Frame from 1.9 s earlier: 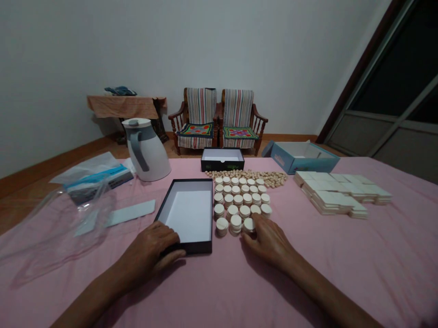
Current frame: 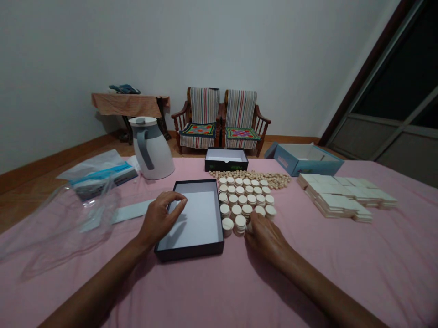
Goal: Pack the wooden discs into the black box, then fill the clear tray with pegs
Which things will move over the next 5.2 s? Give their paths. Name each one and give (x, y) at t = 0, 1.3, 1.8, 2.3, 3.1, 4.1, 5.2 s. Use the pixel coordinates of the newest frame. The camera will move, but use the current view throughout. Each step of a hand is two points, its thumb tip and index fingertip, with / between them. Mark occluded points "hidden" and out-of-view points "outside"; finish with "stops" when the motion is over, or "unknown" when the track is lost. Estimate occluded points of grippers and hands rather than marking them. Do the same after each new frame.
stack of wooden discs: (250, 228) (251, 225) (251, 225) (233, 208) (184, 198) (181, 196) (182, 194)
left hand: (186, 203)/(186, 202) (176, 201)/(176, 188) (175, 201)/(174, 191) (173, 211)/(172, 193) (170, 220)/(171, 196) stops
right hand: (251, 232)/(249, 225) (254, 236)/(245, 225) (251, 233)/(241, 225) (233, 213)/(230, 208) (188, 203)/(184, 195) (193, 203)/(188, 203) (193, 202)/(185, 204)

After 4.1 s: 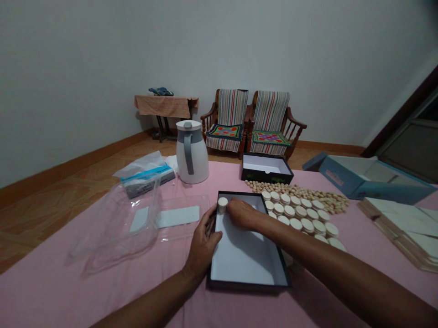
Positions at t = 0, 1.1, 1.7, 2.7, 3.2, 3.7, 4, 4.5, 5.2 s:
stack of wooden discs: (335, 246) (335, 246) (335, 246) (335, 246) (334, 246) (352, 249) (310, 214) (236, 203) (234, 205)
left hand: (221, 234)/(218, 206) (221, 234)/(219, 207) (224, 229)/(219, 205) (227, 223)/(218, 203) (227, 224)/(220, 204) (226, 224)/(220, 204) (225, 228)/(220, 205) stops
right hand: (236, 216)/(229, 214) (236, 215)/(225, 214) (288, 216)/(275, 212) (354, 255)/(345, 243) (331, 253)/(332, 247) (345, 255)/(350, 256) (313, 227)/(312, 224) (237, 215)/(238, 208) (250, 214)/(245, 211)

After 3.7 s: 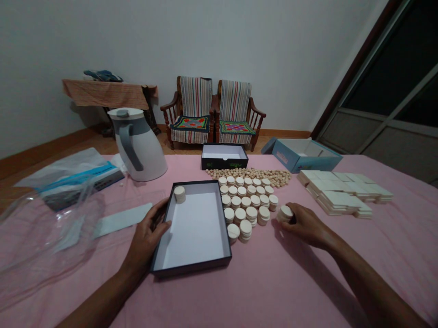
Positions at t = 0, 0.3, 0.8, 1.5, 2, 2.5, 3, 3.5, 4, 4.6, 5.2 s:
stack of wooden discs: (285, 215) (248, 193) (192, 195) (191, 198) (190, 196) stops
stack of wooden discs: (264, 215) (264, 215) (264, 215) (264, 215) (264, 215) (264, 215) (264, 215) (264, 215) (263, 215) (263, 217) (210, 194)
right hand: (281, 221)/(285, 220) (251, 204)/(251, 201) (192, 207)/(195, 200) (205, 203)/(202, 201) (200, 209)/(195, 207) (200, 208)/(194, 206) (214, 201)/(206, 200) (273, 217)/(271, 212) (262, 220)/(265, 215) (263, 221)/(259, 214) (212, 205)/(213, 199)

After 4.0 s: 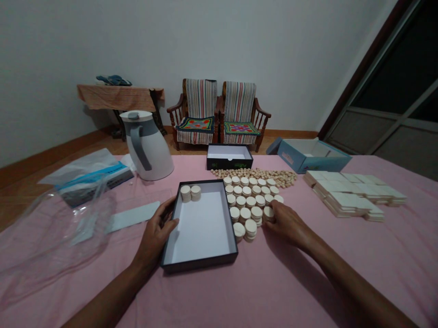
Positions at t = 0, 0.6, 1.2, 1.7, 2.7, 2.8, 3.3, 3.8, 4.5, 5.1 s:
stack of wooden discs: (268, 215) (268, 217) (216, 193) (206, 196) stops
right hand: (267, 220)/(270, 214) (268, 221)/(264, 214) (218, 203)/(218, 197) (206, 203)/(206, 195) (210, 206)/(207, 207) (210, 204)/(208, 207) (220, 197)/(215, 201) (260, 229)/(259, 226) (251, 240)/(247, 229) (252, 242)/(247, 232)

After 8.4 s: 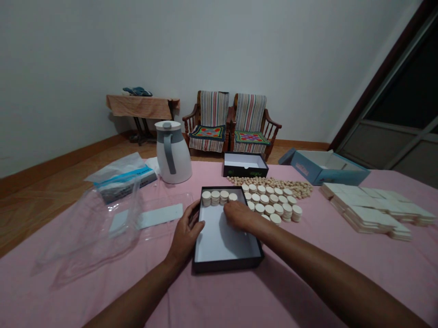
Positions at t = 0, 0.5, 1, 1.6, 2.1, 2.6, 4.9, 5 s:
stack of wooden discs: (261, 238) (261, 238) (261, 238) (261, 238) (261, 238) (261, 238) (273, 236) (271, 226)
right hand: (231, 217)/(228, 215) (231, 217)/(230, 217) (231, 211)/(231, 213) (253, 199)/(247, 204) (278, 229)/(273, 226) (278, 244)/(270, 233) (273, 244)/(271, 237) (271, 236)/(272, 232)

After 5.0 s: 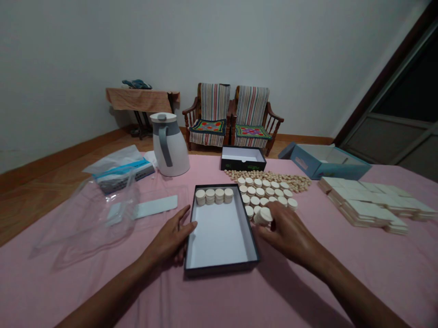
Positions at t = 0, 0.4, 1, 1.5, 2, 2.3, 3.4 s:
stack of wooden discs: (263, 218) (206, 211) (202, 212) (200, 209) stops
right hand: (263, 227)/(264, 224) (207, 220)/(208, 211) (212, 223)/(210, 212) (215, 220)/(206, 218) (215, 222)/(201, 219) (226, 212)/(215, 211) (267, 221)/(269, 215)

